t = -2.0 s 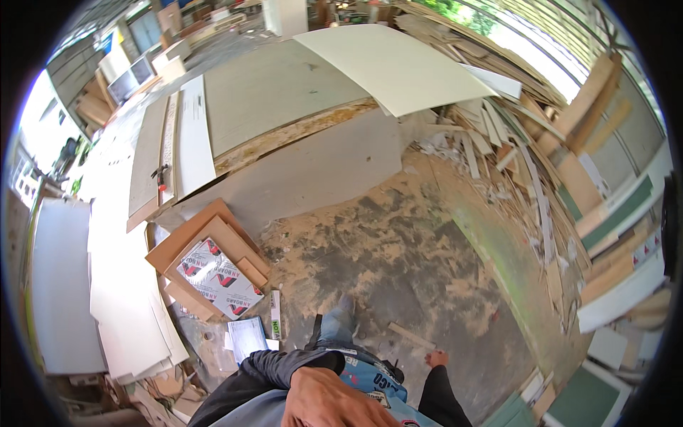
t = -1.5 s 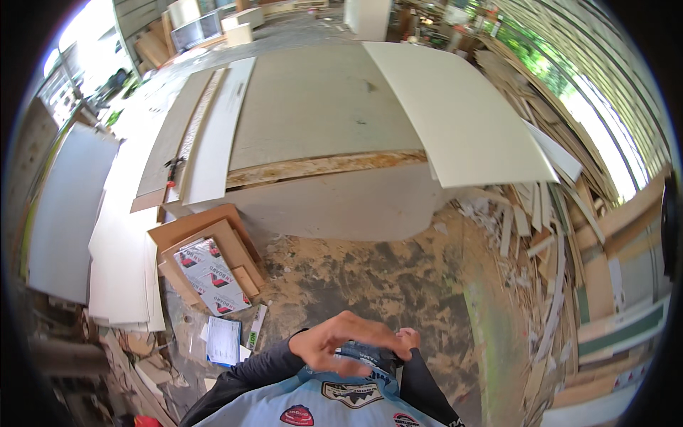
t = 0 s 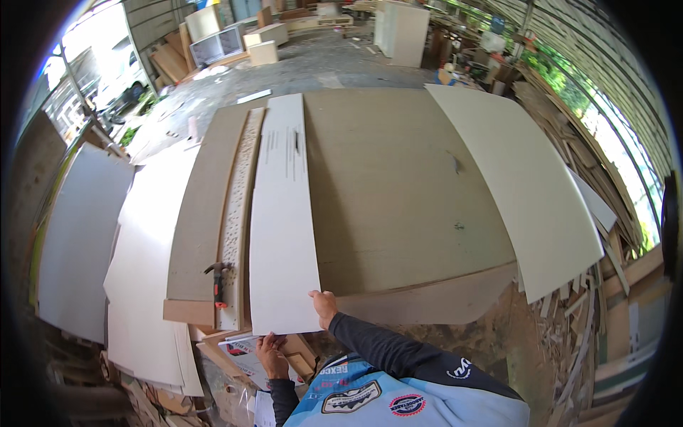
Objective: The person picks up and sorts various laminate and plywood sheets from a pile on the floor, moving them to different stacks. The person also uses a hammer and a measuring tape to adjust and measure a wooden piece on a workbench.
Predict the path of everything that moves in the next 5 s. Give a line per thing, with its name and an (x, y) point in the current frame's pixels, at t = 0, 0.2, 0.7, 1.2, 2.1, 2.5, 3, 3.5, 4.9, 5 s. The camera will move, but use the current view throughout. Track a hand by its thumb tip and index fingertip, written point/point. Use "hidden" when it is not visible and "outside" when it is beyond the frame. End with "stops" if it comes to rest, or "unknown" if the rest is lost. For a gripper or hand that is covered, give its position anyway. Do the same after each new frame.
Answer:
long white laminate strip: (283, 203) (301, 196) (440, 175) (518, 196) (514, 180) stops
T-shaped wooden piece with speckled white channel: (236, 208) (236, 208) (236, 208) (236, 208) (239, 208) (242, 198) (240, 206) (242, 211) (371, 212) (376, 214)
claw hammer with red and black handle: (219, 283) (219, 283) (219, 283) (219, 283) (219, 283) (220, 281) (272, 302) (281, 313) (412, 347) (427, 343)
left hand: (270, 335)/(270, 333) (301, 327)/(302, 323) (353, 302)/(358, 302) (363, 306)/(367, 305) (244, 330)/(218, 328) (256, 320)/(226, 308) (257, 320)/(227, 306) (258, 319)/(228, 305) (380, 335)/(383, 334) (383, 330)/(386, 332)
right hand: (310, 294)/(310, 297) (343, 275)/(349, 284) (473, 268)/(475, 275) (538, 273)/(539, 280) (285, 304)/(285, 301) (222, 296)/(237, 283) (275, 312)/(287, 306) (289, 319)/(298, 314) (401, 356)/(397, 336) (405, 359)/(400, 334)

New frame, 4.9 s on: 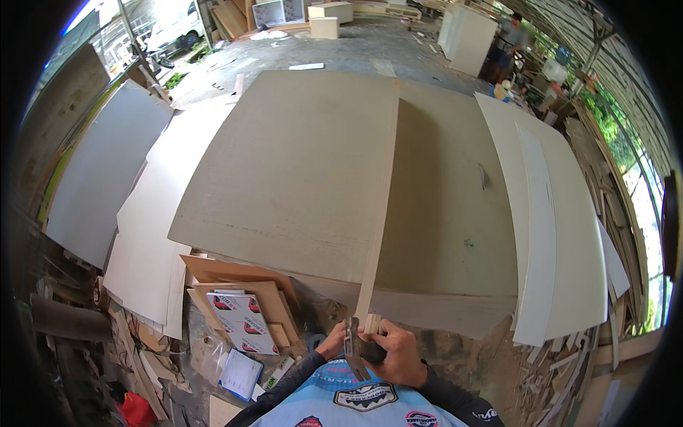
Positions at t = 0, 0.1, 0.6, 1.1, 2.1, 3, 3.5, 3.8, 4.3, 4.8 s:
T-shaped wooden piece with speckled white channel: (384, 203) (390, 206) (384, 209) (391, 206) (374, 199) (360, 210) (353, 210) (341, 217) (335, 226) (326, 223)
claw hammer with red and black handle: (366, 350) (384, 351) (445, 286) (400, 299) (392, 279) (391, 244) (364, 225) (393, 227) (379, 196) (388, 196)
left hand: (357, 328)/(361, 328) (362, 325)/(365, 326) (370, 292)/(366, 283) (363, 277)/(365, 288) (350, 292)/(351, 275) (300, 348)/(304, 320) (294, 343)/(298, 316) (274, 359)/(278, 335) (271, 384)/(270, 357) (263, 376)/(263, 354)
right hand: (361, 356)/(363, 334) (365, 359)/(368, 333) (419, 286)/(414, 289) (393, 291)/(388, 294) (388, 273)/(383, 274) (388, 240)/(389, 238) (374, 229)/(380, 228) (393, 224)/(396, 223) (383, 197)/(389, 193) (387, 193)/(393, 191)

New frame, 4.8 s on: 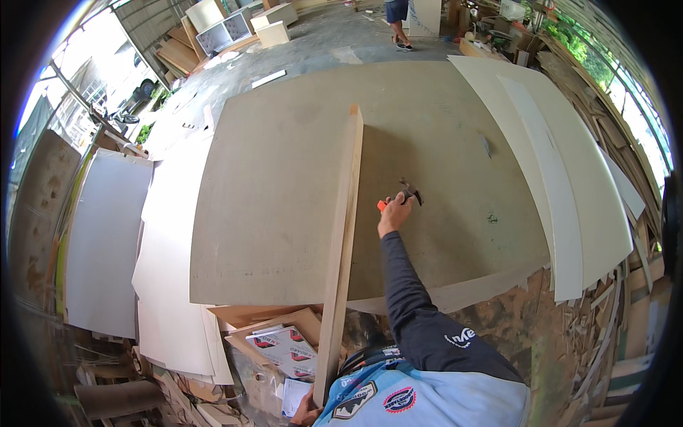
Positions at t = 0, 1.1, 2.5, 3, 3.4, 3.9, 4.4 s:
T-shaped wooden piece with speckled white channel: (343, 240) (338, 192) (336, 182) (306, 184) stops
claw hammer with red and black handle: (399, 197) (452, 227) stops
black and yellow tape measure: hidden hidden (465, 273) (488, 244) (512, 217) (527, 166) (519, 153)
left hand: (328, 405)/(320, 384) (383, 287)/(367, 268) (374, 269)/(359, 253) (485, 242)/(483, 235) (471, 227)/(473, 219) (375, 180)/(377, 180) (349, 175)/(350, 174)
right hand: (395, 191)/(400, 186) (477, 322)/(477, 323) (465, 270)/(461, 269) (480, 252)/(487, 234) (507, 222)/(508, 210) (520, 173)/(520, 165) (514, 159)/(512, 155)

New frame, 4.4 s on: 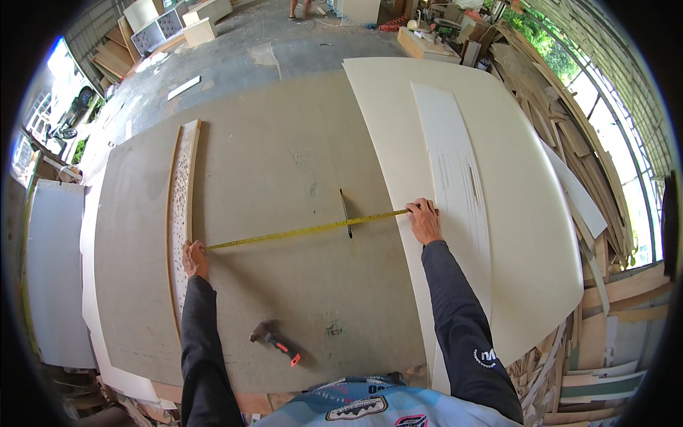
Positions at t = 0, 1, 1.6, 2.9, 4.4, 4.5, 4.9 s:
T-shaped wooden piece with speckled white channel: (180, 224) (179, 221) (181, 234) (179, 235) (180, 238) (184, 242) (193, 273)
black and yellow tape measure: (416, 210) (400, 215) (401, 214) (400, 215) (400, 213) (400, 212) (394, 248)
left hand: (199, 250)/(201, 248) (191, 271)/(175, 257) (213, 367)/(179, 349) (209, 364)/(179, 347) (213, 362)/(182, 347) (214, 359)/(182, 345) (220, 350)/(186, 339)
right hand: (410, 216)/(409, 210) (395, 217)/(394, 215) (396, 217)/(395, 214) (395, 217)/(394, 214) (395, 216)/(393, 212) (397, 214)/(395, 211) (391, 247)/(390, 241)

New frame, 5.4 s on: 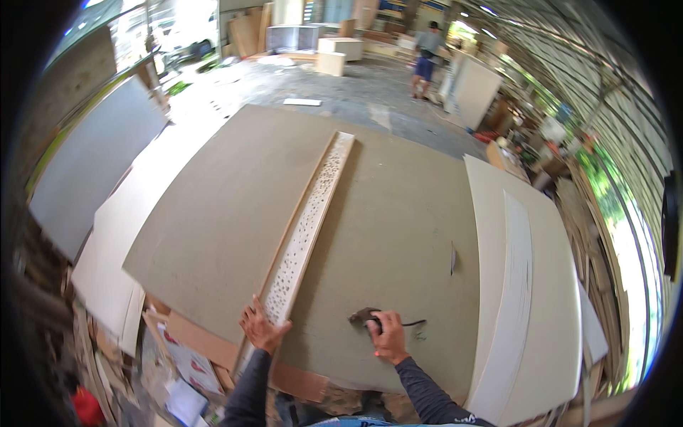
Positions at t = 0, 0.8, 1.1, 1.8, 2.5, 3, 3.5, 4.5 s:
T-shaped wooden piece with speckled white channel: (305, 230) (312, 230) (313, 233) (309, 252) (313, 243) stops
claw hammer with red and black handle: (368, 326) (368, 326) (382, 333) (355, 343) (272, 327) (265, 324) (307, 234) (320, 194)
black and yellow tape measure: (376, 325) (239, 292) stops
left hand: (288, 324)/(254, 295) (301, 325)/(266, 296) (302, 323)/(266, 296) (293, 268)/(284, 261) unknown
right hand: (371, 322)/(375, 315) (274, 302)/(277, 289) (384, 354)/(400, 349) (354, 351)/(355, 351) (273, 343)/(284, 339) (277, 346)/(287, 342) (318, 258)/(329, 263) (334, 217)/(344, 225)

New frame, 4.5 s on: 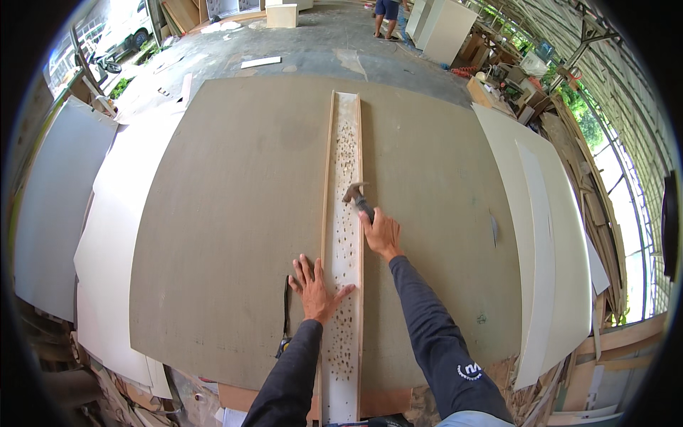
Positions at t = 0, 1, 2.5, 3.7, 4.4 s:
long white laminate strip: (541, 256) (541, 256) (541, 256) (541, 256) (529, 269)
claw hammer with red and black handle: (363, 207) (352, 146) (352, 302) (275, 313) (275, 313)
right hand: (362, 213)/(374, 218) (350, 151)/(360, 159) (352, 306)/(366, 307) (362, 352)/(364, 341) (525, 359)/(537, 355)

